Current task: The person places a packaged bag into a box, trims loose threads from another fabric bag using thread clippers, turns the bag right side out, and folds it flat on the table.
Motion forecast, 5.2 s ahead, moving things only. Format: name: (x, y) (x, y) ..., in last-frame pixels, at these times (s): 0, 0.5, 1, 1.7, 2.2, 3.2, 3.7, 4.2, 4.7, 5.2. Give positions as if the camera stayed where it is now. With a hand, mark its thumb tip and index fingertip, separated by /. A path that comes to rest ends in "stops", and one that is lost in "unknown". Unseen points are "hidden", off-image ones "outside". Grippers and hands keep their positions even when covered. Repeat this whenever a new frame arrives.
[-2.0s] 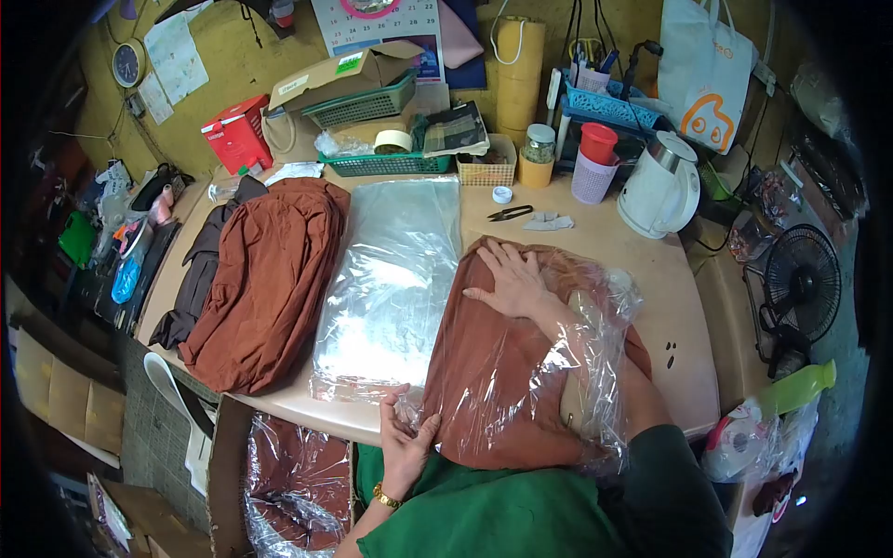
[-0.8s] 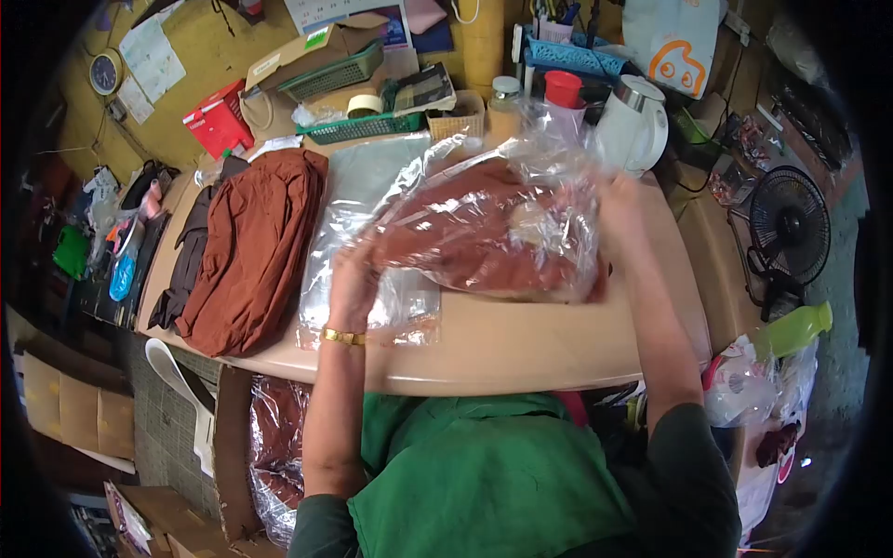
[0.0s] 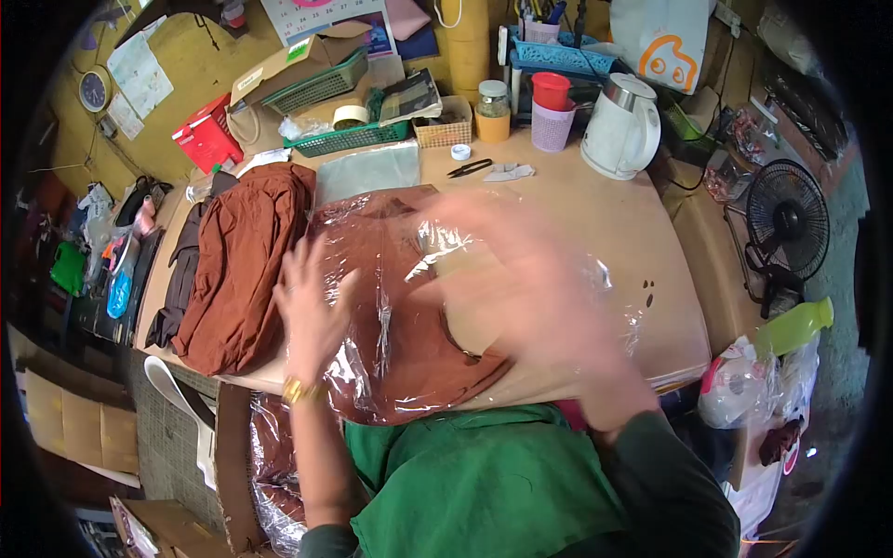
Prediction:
clear plastic packaging bag: (453, 307) (457, 296) (454, 304) (439, 302) (438, 295) (442, 297) (445, 299) (463, 303) (463, 292) (456, 296)
left hand: (350, 282)/(319, 238) (389, 280)/(360, 252) unknown
right hand: (452, 275)/(434, 226) (573, 198)/(585, 201) (563, 234)/(569, 236) (501, 253)/(511, 230) (517, 206)/(488, 220) (513, 223)/(498, 218) (537, 207)/(516, 196) (600, 265)/(591, 257) (589, 207)/(590, 218) (537, 213)/(537, 208)

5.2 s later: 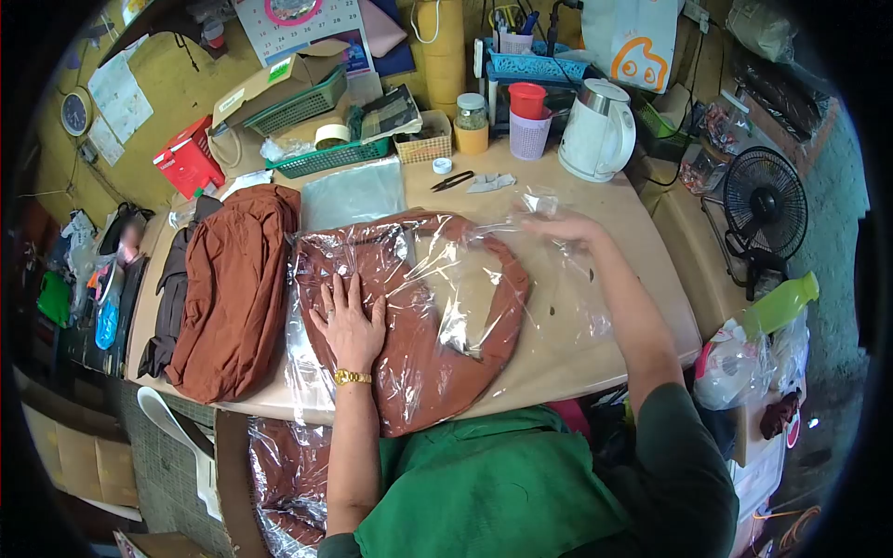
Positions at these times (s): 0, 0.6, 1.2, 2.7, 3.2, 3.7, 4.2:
rust-brown fabric shoulder bag: (385, 324) (375, 325) (382, 326) (375, 323) (364, 320) (364, 330) (340, 309)
clear plastic packaging bag: (449, 307) (435, 295) (450, 280) (428, 298) (416, 308) (433, 282) (395, 285)
left hand: (380, 301)/(353, 275) (378, 300)/(349, 276) (375, 300)/(347, 275) (371, 300)/(342, 275) (492, 273)/(480, 226) (592, 296)/(603, 237) (408, 309)/(381, 267)
right hand: (522, 220)/(521, 215) (580, 279)/(584, 259) (629, 285)/(629, 255) (566, 263)/(565, 255) (547, 346)/(533, 334) (376, 308)/(363, 291) (349, 299)/(332, 257)

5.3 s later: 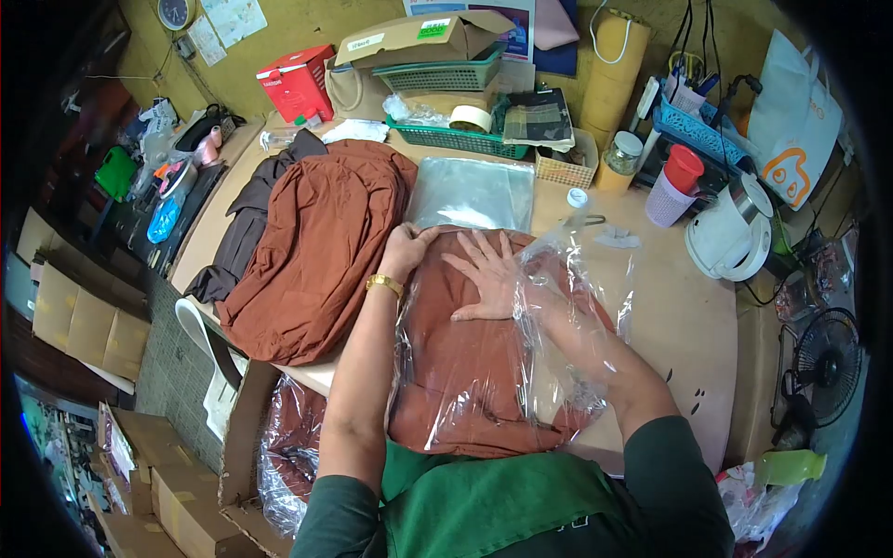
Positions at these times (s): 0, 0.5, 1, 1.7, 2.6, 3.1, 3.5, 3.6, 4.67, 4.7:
rust-brown fabric shoulder bag: (463, 346) (459, 337) (472, 342) (522, 362) (521, 394) (427, 353) (441, 361) (442, 378) (554, 468) (544, 460)
clear plastic packaging bag: (509, 335) (505, 325) (540, 349) (572, 354) (574, 292) (526, 331) (522, 354) (520, 369) (563, 406) (559, 402)
left hand: (437, 226)/(424, 242) (464, 295)/(446, 257) (466, 305)/(442, 268) (558, 384)/(559, 328) (452, 379)/(425, 338) (361, 368)/(321, 326) (445, 362)/(416, 318) (451, 364)/(431, 313) (452, 351)/(454, 302) (455, 340)/(458, 289)
right hand: (456, 318)/(452, 255) (475, 344)/(465, 282) (643, 457)/(622, 434) (616, 354)/(648, 317) (732, 79)/(714, 64) (739, 276)/(736, 277) (669, 365)/(669, 351) (648, 382)/(643, 370) (708, 420)/(701, 402) (706, 419)/(701, 401)

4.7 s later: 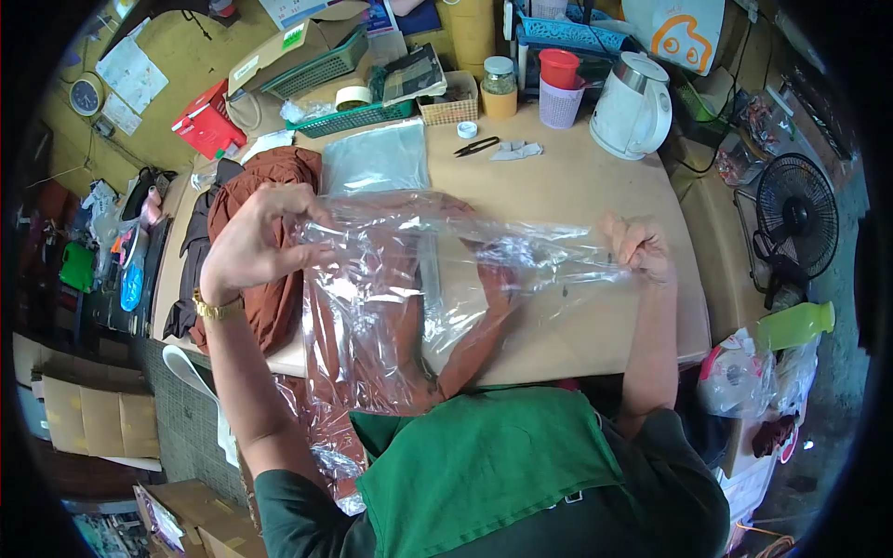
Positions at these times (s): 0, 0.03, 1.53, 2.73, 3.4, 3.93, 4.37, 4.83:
rust-brown fabric shoulder bag: (374, 307) (370, 306) (368, 318) (318, 332) (333, 329) (332, 324) (357, 304) (357, 304)
clear plastic packaging bag: (440, 286) (438, 285) (425, 284) (395, 286) (397, 286) (401, 284) (393, 284) (403, 288)
left hand: (319, 261)/(315, 225) (327, 256)/(321, 217) (304, 212)/(288, 205) (281, 223)/(266, 227) (287, 220)/(265, 212) (259, 215)/(248, 221) (478, 264)/(464, 205) (469, 300)/(443, 216)
right hand: (638, 274)/(625, 260) (635, 273)/(624, 259) (594, 230)/(596, 229) (633, 191)/(640, 212) (603, 221)/(618, 216) (605, 218)/(618, 217) (471, 252)/(471, 225) (488, 243)/(491, 240)

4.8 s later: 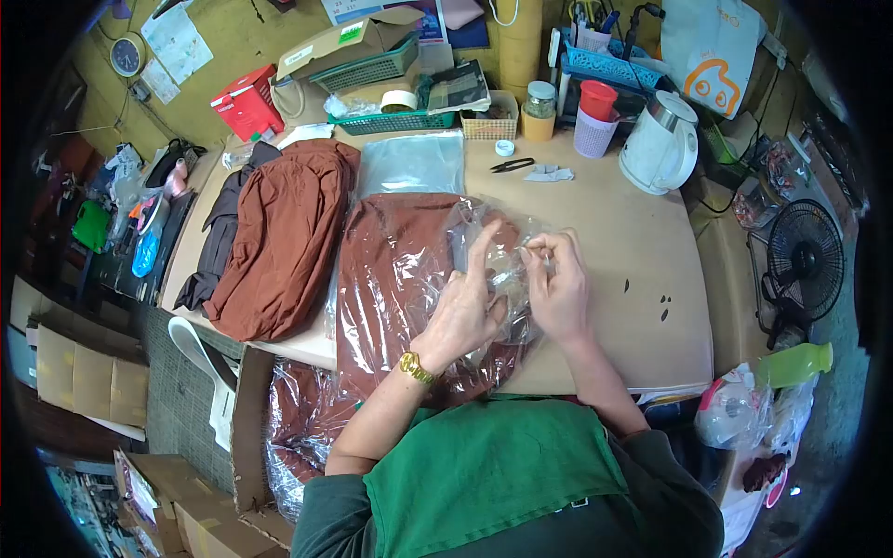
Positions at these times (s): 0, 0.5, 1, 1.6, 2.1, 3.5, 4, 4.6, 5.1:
left hand: (500, 305)/(488, 222) (485, 301)/(498, 258) (486, 309)/(494, 288) (497, 301)/(495, 298) (499, 308)/(494, 302) (498, 298)/(500, 299) (501, 304)/(494, 296) (507, 313)/(502, 298) (519, 314)/(521, 288)
right hand: (524, 253)/(528, 251) (517, 258)/(519, 251) (503, 264)/(507, 251) (498, 283)/(491, 254) (536, 249)/(541, 229) (510, 285)/(509, 284) (517, 301)/(522, 294) (524, 296)/(518, 294) (517, 291)/(514, 302)

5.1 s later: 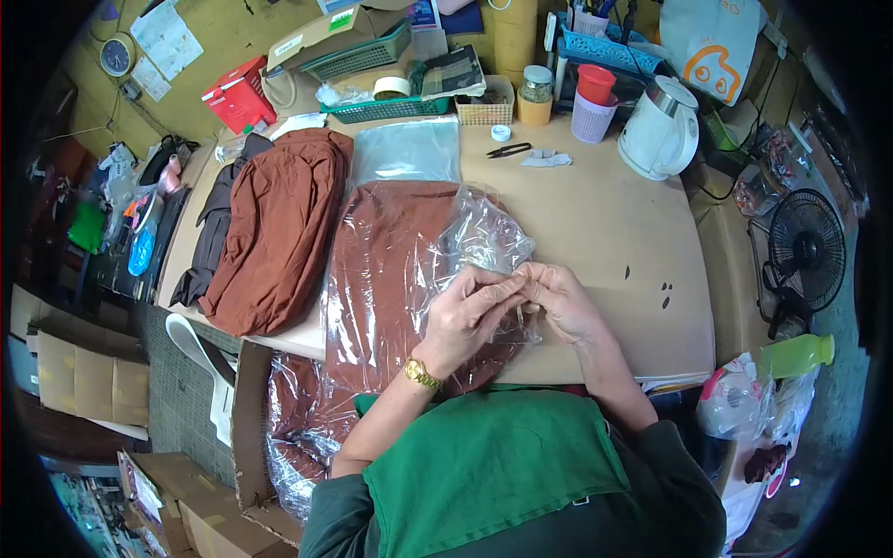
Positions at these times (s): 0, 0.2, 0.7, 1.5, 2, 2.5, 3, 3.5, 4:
clear plastic packaging bag: (427, 279) (429, 277) (461, 278) (466, 270) (476, 277) (454, 281) (455, 281) (464, 284) (463, 287)
left hand: (518, 302)/(520, 276) (510, 293)/(506, 285) (424, 261)/(399, 228) unknown
right hand: (515, 279)/(512, 291) (518, 286)/(514, 293) (624, 223)/(624, 228) (539, 291)/(564, 238) (691, 242)/(695, 235) (557, 214)/(556, 216) (601, 200)/(598, 208) stops

